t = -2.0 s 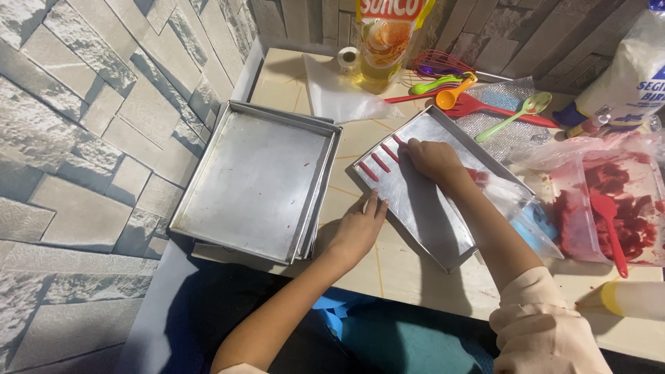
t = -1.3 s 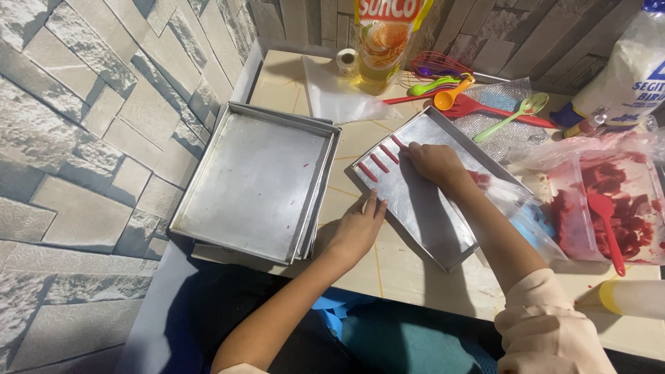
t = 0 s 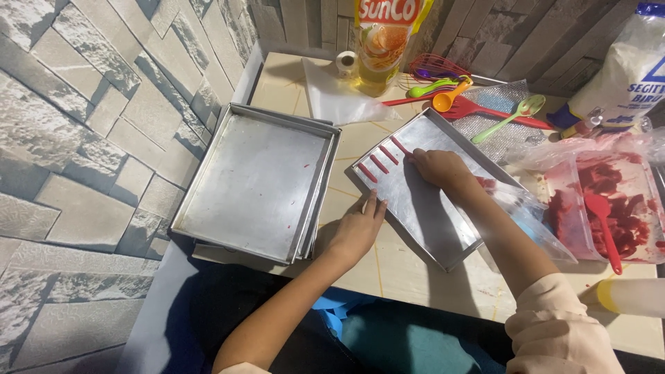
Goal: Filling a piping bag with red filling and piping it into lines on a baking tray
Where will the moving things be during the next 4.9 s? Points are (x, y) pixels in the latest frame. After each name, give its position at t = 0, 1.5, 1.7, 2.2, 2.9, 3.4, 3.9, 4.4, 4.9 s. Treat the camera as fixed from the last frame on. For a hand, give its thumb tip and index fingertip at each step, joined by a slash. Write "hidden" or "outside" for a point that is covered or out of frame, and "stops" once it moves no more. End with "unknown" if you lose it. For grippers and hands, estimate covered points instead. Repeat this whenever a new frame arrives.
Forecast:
clear piping bag with red filling: (484, 185) (467, 194) (462, 191) (451, 180) (477, 169) stops
right hand: (411, 155)/(421, 163) (437, 150)/(444, 155) (449, 150)/(452, 148) (427, 142)/(434, 140) (408, 133)/(420, 136) stops

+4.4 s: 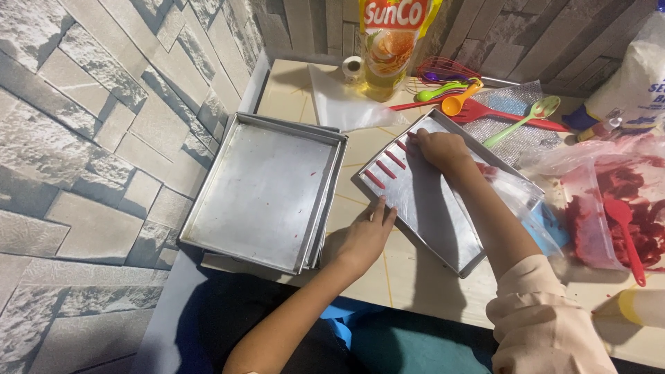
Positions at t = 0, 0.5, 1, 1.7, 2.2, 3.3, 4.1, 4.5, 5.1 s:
clear piping bag with red filling: (485, 170) (488, 172) (489, 175) (491, 177) (493, 178) (499, 185) (505, 189) (486, 207) (484, 228)
left hand: (374, 230)/(394, 209) (375, 230)/(395, 208) (375, 230)/(395, 209) (375, 231)/(395, 210) (374, 231)/(395, 209) (373, 233)/(394, 209) (374, 234)/(395, 210) (373, 237)/(396, 215) (376, 243)/(394, 224)
right hand: (416, 138)/(424, 142) (416, 139)/(425, 145) (416, 142)/(426, 148) (416, 145)/(426, 150) (418, 144)/(428, 152) (432, 152)/(436, 162) (430, 152)/(435, 156) (437, 168)/(449, 169) (460, 200)/(474, 191)

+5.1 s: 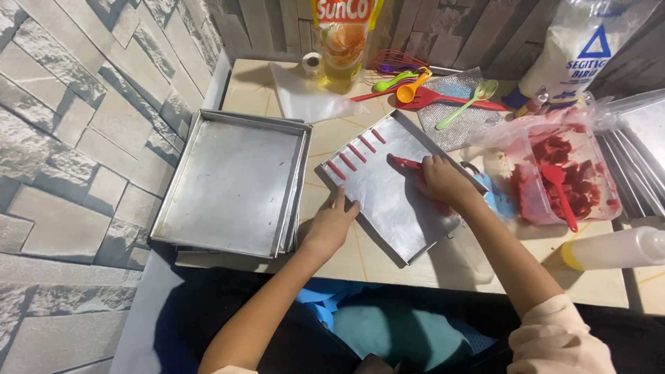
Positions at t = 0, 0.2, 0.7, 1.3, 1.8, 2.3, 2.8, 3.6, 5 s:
right hand: (416, 178)/(427, 169) (423, 169)/(430, 167) (425, 169)/(429, 172) (427, 168)/(428, 172) (427, 169)/(423, 170) (430, 169)/(423, 171) (427, 171)/(426, 176) (421, 167)/(425, 171) (412, 180)/(418, 176)

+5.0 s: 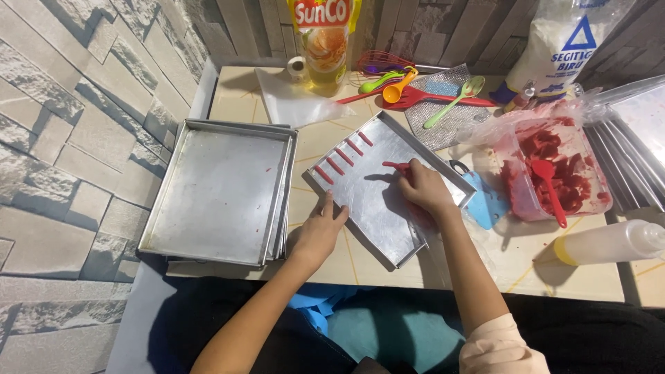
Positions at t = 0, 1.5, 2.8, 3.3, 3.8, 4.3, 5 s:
clear piping bag with red filling: (419, 209) (423, 205) (426, 208) (417, 191) (403, 186) (401, 180) (400, 181)
left hand: (333, 227)/(346, 209) (329, 228)/(345, 210) (329, 230)/(345, 212) (332, 241)/(348, 228) (333, 240)/(348, 226) (328, 243)/(348, 224) (356, 234)/(359, 217)
right hand: (401, 180)/(407, 176) (410, 166)/(411, 166) (407, 165)/(414, 171) (397, 151)/(403, 147) (376, 142)/(387, 143) (368, 137)/(382, 138) (370, 138)/(382, 138)

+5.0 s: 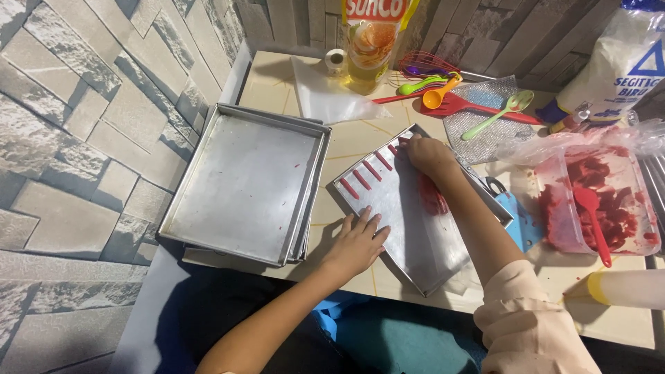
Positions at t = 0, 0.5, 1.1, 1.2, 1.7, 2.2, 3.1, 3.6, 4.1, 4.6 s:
clear piping bag with red filling: (432, 195) (432, 196) (433, 197) (433, 197) (435, 199) (436, 200) (439, 202) (442, 204) stops
right hand: (407, 146)/(419, 148) (407, 148)/(419, 150) (404, 147)/(420, 151) (404, 148)/(420, 151) (404, 149)/(420, 151) (404, 148)/(420, 151) (407, 151)/(422, 156) (408, 153)/(423, 160) stops

